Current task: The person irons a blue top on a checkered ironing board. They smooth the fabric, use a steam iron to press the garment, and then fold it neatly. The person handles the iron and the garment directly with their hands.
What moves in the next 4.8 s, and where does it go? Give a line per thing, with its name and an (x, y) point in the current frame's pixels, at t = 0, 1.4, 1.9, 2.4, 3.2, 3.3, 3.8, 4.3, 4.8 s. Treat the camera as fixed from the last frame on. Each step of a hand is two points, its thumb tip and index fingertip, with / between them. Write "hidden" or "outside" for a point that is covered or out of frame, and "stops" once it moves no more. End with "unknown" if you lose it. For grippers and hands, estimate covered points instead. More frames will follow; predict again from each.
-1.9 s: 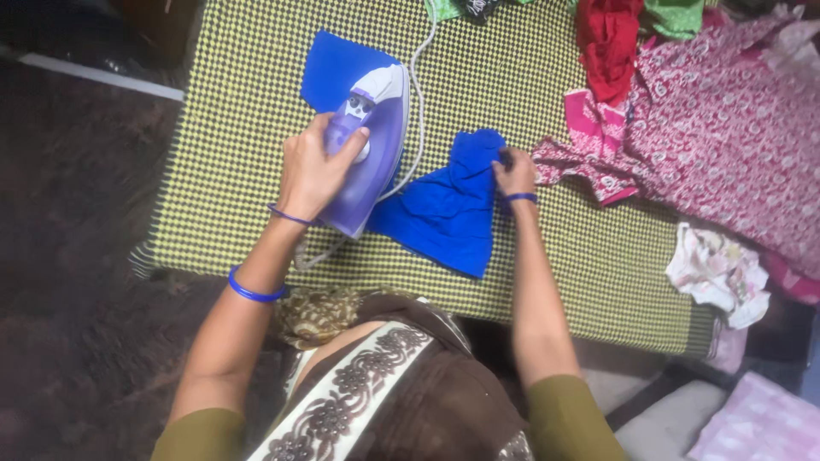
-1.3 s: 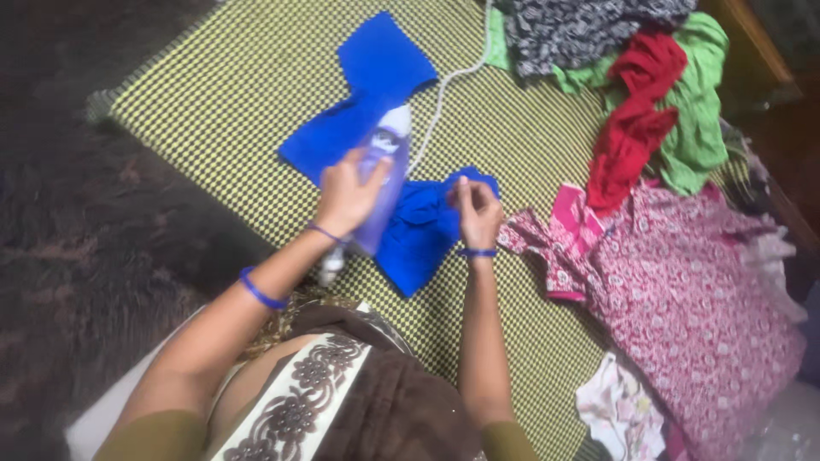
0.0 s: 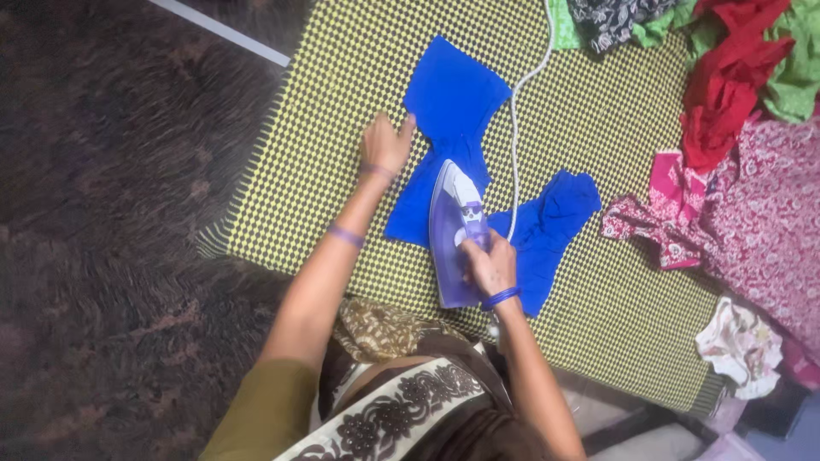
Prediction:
purple and white steam iron: (457, 234) (422, 219) (441, 184) (442, 190) (478, 121) (474, 126) (461, 154) (455, 150) (433, 182)
blue top: (468, 192) (470, 211) (484, 199) (487, 193) (487, 206) stops
left hand: (413, 119)/(389, 127) (420, 76)/(411, 68) (454, 128)/(433, 114) (466, 193)/(440, 169) (512, 108)/(495, 81) (508, 117)/(490, 90) (494, 150)/(474, 123) (493, 138)/(473, 113) (469, 168)/(449, 146)
right hand: (466, 239)/(468, 238) (425, 221)/(447, 224) (454, 174)/(463, 185) (502, 94)/(504, 108) (560, 77)/(517, 81) (566, 75)/(515, 81) (571, 79)/(511, 84) (527, 125)/(516, 133) (518, 203)/(527, 206)

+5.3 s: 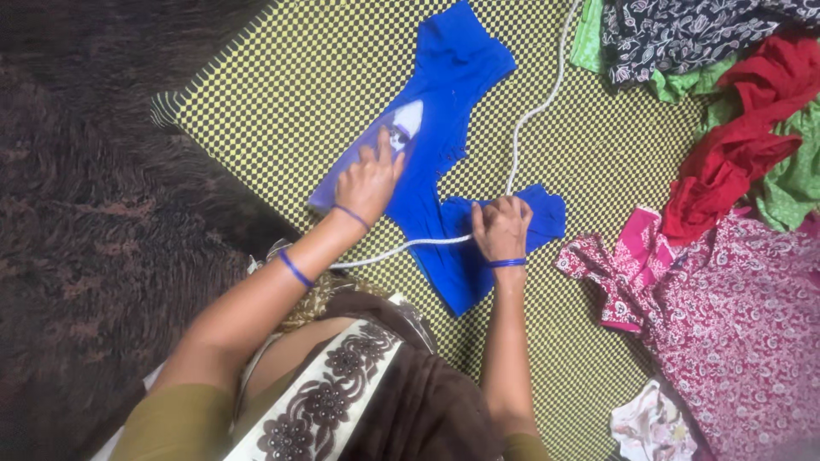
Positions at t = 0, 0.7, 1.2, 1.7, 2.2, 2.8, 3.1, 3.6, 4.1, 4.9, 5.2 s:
purple and white steam iron: (369, 161) (374, 147) (336, 133) (341, 142) (340, 151) (350, 194) (315, 133) (391, 190) (371, 176) (386, 202) (388, 207)
left hand: (402, 157)/(380, 127) (407, 142)/(393, 110) (366, 181)/(348, 141) (351, 179)/(346, 141) (347, 189)/(343, 150) (357, 236)/(358, 197) (327, 162)/(321, 123) (415, 230)/(407, 193) (388, 208)/(388, 172) (395, 247)/(389, 209) (402, 240)/(396, 203)
right hand: (475, 206)/(483, 216) (481, 204)/(495, 219) (461, 238)/(475, 239) (409, 187)/(432, 175) (432, 230)/(443, 233) (436, 223)/(452, 232) (442, 224)/(452, 230) (458, 244)/(490, 252) (478, 254)/(478, 265) (465, 278)/(469, 291) (475, 275)/(483, 290)

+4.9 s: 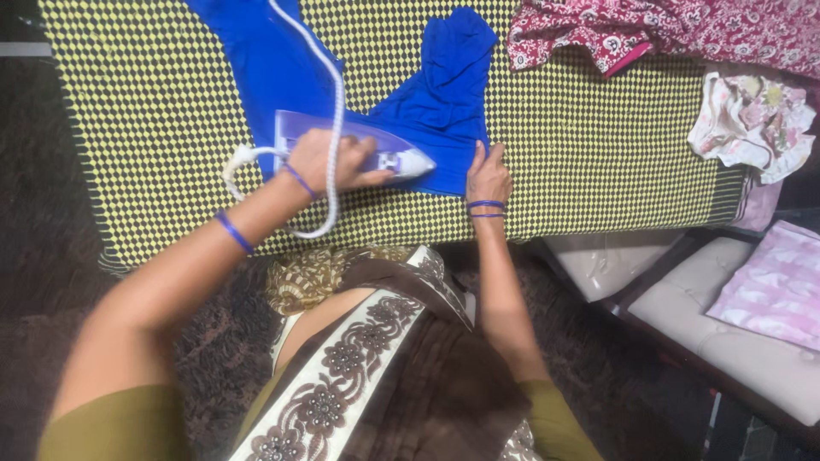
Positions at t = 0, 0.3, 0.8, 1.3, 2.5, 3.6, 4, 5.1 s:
purple and white steam iron: (350, 151) (355, 153) (322, 110) (455, 85) (468, 102) (353, 138) (356, 142) (427, 146)
blue top: (359, 115) (359, 115) (377, 105) (355, 99) (355, 99) (393, 90) (397, 91) (392, 82)
left hand: (392, 178)/(359, 153) (390, 167)/(358, 143) (326, 100)/(286, 115) (492, 104)/(463, 95) (482, 137)/(460, 125) (377, 125)/(343, 130) (377, 123)/(344, 125) (469, 150)/(434, 137)
right hand: (480, 142)/(494, 150) (485, 132)/(504, 136) (487, 25)/(504, 15) (514, 99)/(486, 109) (510, 126)/(472, 123) (510, 112)/(512, 119) (522, 112)/(516, 122) outside

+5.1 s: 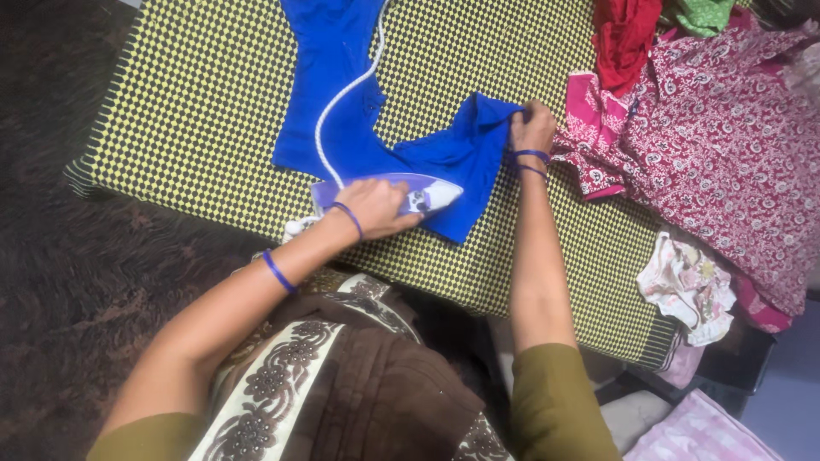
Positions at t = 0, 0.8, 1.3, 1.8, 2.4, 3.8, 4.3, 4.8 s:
purple and white steam iron: (388, 200) (418, 198) (426, 225) (433, 223) (436, 242) (452, 173) (419, 215) (431, 158)
blue top: (384, 141) (390, 153) (375, 152) (380, 146) (346, 140) (349, 132) (339, 142) (345, 133)
left hand: (421, 217)/(397, 195) (457, 199)/(429, 191) (459, 222)/(428, 213) (447, 216)/(425, 224) (489, 125)/(492, 99) (458, 105)/(430, 103) (431, 76)/(422, 77) (439, 67)/(434, 70)
right hand: (519, 113)/(524, 109) (446, 244)/(482, 220) (455, 243)/(458, 235) (455, 235)/(449, 228) (428, 250)/(450, 259) (455, 168)/(467, 191) (416, 207)/(441, 230) (434, 150)/(455, 171)

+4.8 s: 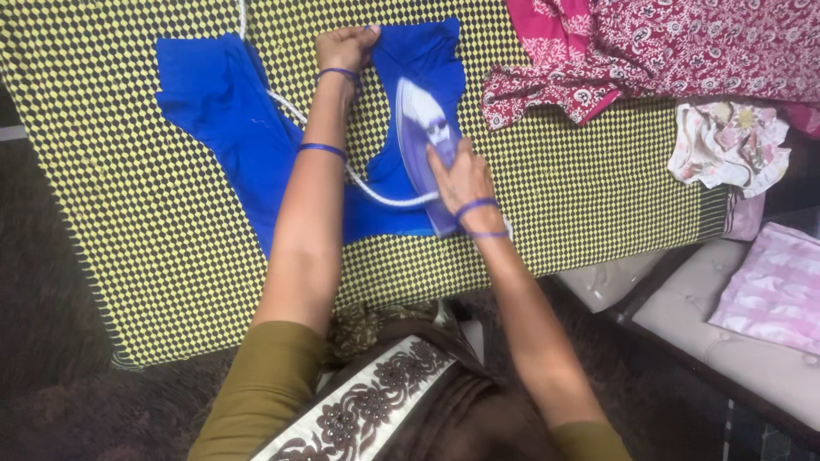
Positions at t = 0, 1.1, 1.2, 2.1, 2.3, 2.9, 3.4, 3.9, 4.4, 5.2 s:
purple and white steam iron: (429, 151) (452, 203) (452, 203) (507, 200) (512, 203) (489, 211) (453, 188) (461, 211) (425, 114) (454, 181)
blue top: (327, 160) (326, 162) (325, 164) (330, 154) (349, 163) (349, 163) (349, 163) (359, 148) (357, 148) (375, 156)
left hand: (377, 28)/(373, 33) (401, 146)/(383, 140) (397, 148)/(385, 144) (376, 142)/(367, 132) (352, 189)/(341, 181) (362, 250)/(361, 227) (350, 269)/(348, 247) (388, 163)/(385, 158) (375, 180)/(378, 167) (405, 36)/(384, 40)
right hand: (429, 146)/(460, 146) (452, 205)/(479, 208) (453, 204)/(479, 209) (520, 211)/(532, 204) (526, 216)/(534, 206) (505, 219)/(512, 205) (452, 185)/(472, 180) (451, 203)/(481, 193) (418, 99)/(453, 96) (455, 184)/(483, 185)

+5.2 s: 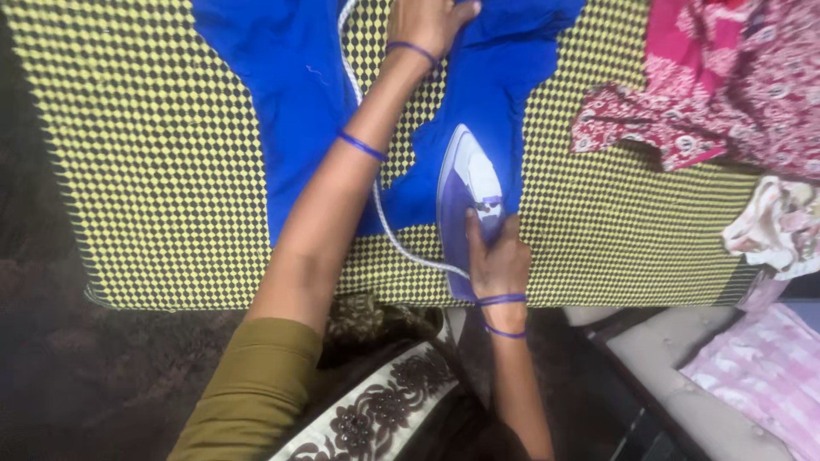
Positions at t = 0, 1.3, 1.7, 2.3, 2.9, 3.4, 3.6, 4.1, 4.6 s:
purple and white steam iron: (471, 207) (475, 157) (479, 184) (480, 130) (456, 182) (465, 152) (469, 206) (440, 209) (454, 226)
left hand: (472, 15)/(445, 10) (410, 96)/(406, 96) (398, 163)/(400, 158) (399, 146)/(389, 155) (392, 143)/(385, 151) (342, 136)/(327, 119) (301, 155)/(260, 140) (251, 146)/(244, 150) (256, 145)/(245, 150)
right hand: (472, 213)/(501, 222) (475, 168)/(503, 170) (480, 201)/(508, 206) (481, 108)/(514, 109) (455, 193)/(482, 201) (465, 154)/(496, 163) (472, 218)/(504, 208) (440, 217)/(479, 200) (446, 244)/(477, 216)

